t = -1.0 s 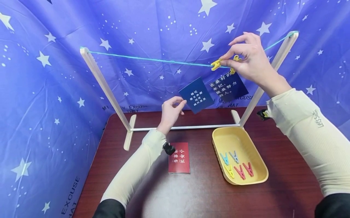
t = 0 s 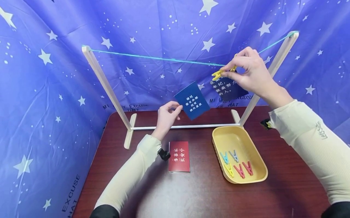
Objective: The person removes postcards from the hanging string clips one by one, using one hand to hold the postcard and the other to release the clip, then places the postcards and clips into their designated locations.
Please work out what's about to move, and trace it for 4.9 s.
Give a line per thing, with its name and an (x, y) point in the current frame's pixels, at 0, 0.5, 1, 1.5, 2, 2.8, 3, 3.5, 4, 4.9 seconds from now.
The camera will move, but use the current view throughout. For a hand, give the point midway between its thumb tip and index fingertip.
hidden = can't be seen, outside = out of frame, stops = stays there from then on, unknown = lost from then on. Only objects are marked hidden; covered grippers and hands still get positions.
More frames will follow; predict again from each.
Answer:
blue postcard with small white text: (192, 101) (192, 108) (191, 113) (189, 119) (188, 127) (184, 136) (182, 138) (180, 144) (179, 149) (179, 153)
yellow clothespin: (218, 75) (215, 88) (215, 98) (218, 107) (222, 113) (226, 125) (228, 130) (231, 140) (233, 146) (238, 148)
left hand: (187, 106) (185, 112) (184, 117) (182, 121) (181, 126) (177, 132) (176, 134) (174, 139) (173, 144) (174, 149)
right hand: (228, 73) (225, 87) (223, 97) (224, 105) (227, 111) (229, 125) (230, 128) (233, 136) (235, 141) (240, 144)

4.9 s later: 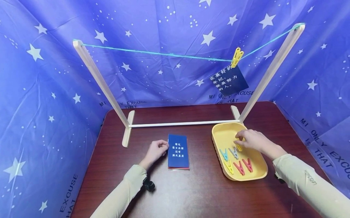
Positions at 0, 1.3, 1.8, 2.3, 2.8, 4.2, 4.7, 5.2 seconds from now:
yellow clothespin: (238, 146) (241, 151) stops
left hand: (173, 147) (173, 150) (172, 150) (172, 150) (171, 150) (189, 113) (200, 101) (210, 91)
right hand: (240, 141) (243, 147) (243, 147) (243, 147) (244, 144) (234, 112) (238, 89) (247, 55)

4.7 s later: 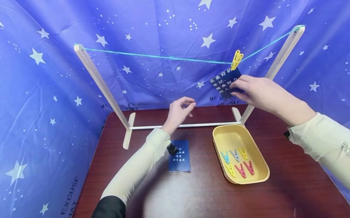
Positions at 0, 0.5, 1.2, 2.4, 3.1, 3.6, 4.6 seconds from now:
navy postcard with large white text: (226, 83) (226, 83) (230, 83) (230, 88) (229, 88) (226, 88) (220, 92)
yellow clothespin: (237, 60) (237, 60) (236, 60) (237, 63) (238, 62) (237, 57) (234, 53)
left hand: (200, 103) (210, 93) (218, 83) (217, 84) (219, 85) (216, 86) (211, 90)
right hand: (237, 91) (246, 57) (242, 52) (243, 57) (247, 56) (247, 51) (247, 48)

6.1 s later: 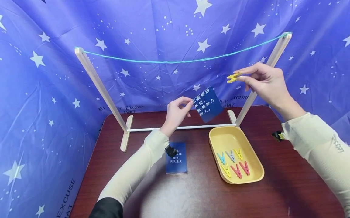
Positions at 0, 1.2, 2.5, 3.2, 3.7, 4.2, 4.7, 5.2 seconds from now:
navy postcard with large white text: (207, 104) (203, 125) (189, 139) (180, 145) (176, 151) (176, 153) (176, 155) (176, 156)
yellow clothespin: (234, 78) (228, 100) (222, 121) (220, 130) (219, 134) (218, 137) (218, 140) (217, 143)
left hand: (198, 101) (192, 113) (180, 124) (173, 131) (170, 136) (170, 139) (171, 140) (171, 142)
right hand: (245, 76) (235, 99) (225, 119) (223, 127) (221, 131) (220, 133) (220, 136) (220, 140)

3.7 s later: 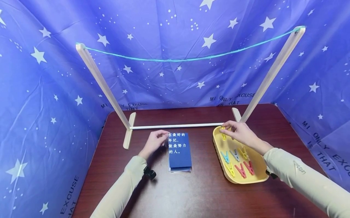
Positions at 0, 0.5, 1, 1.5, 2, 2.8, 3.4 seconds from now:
yellow clothespin: (224, 133) (223, 136) (223, 139) (222, 142) stops
left hand: (173, 135) (173, 137) (174, 139) (174, 140) stops
right hand: (226, 130) (225, 132) (224, 135) (224, 139) stops

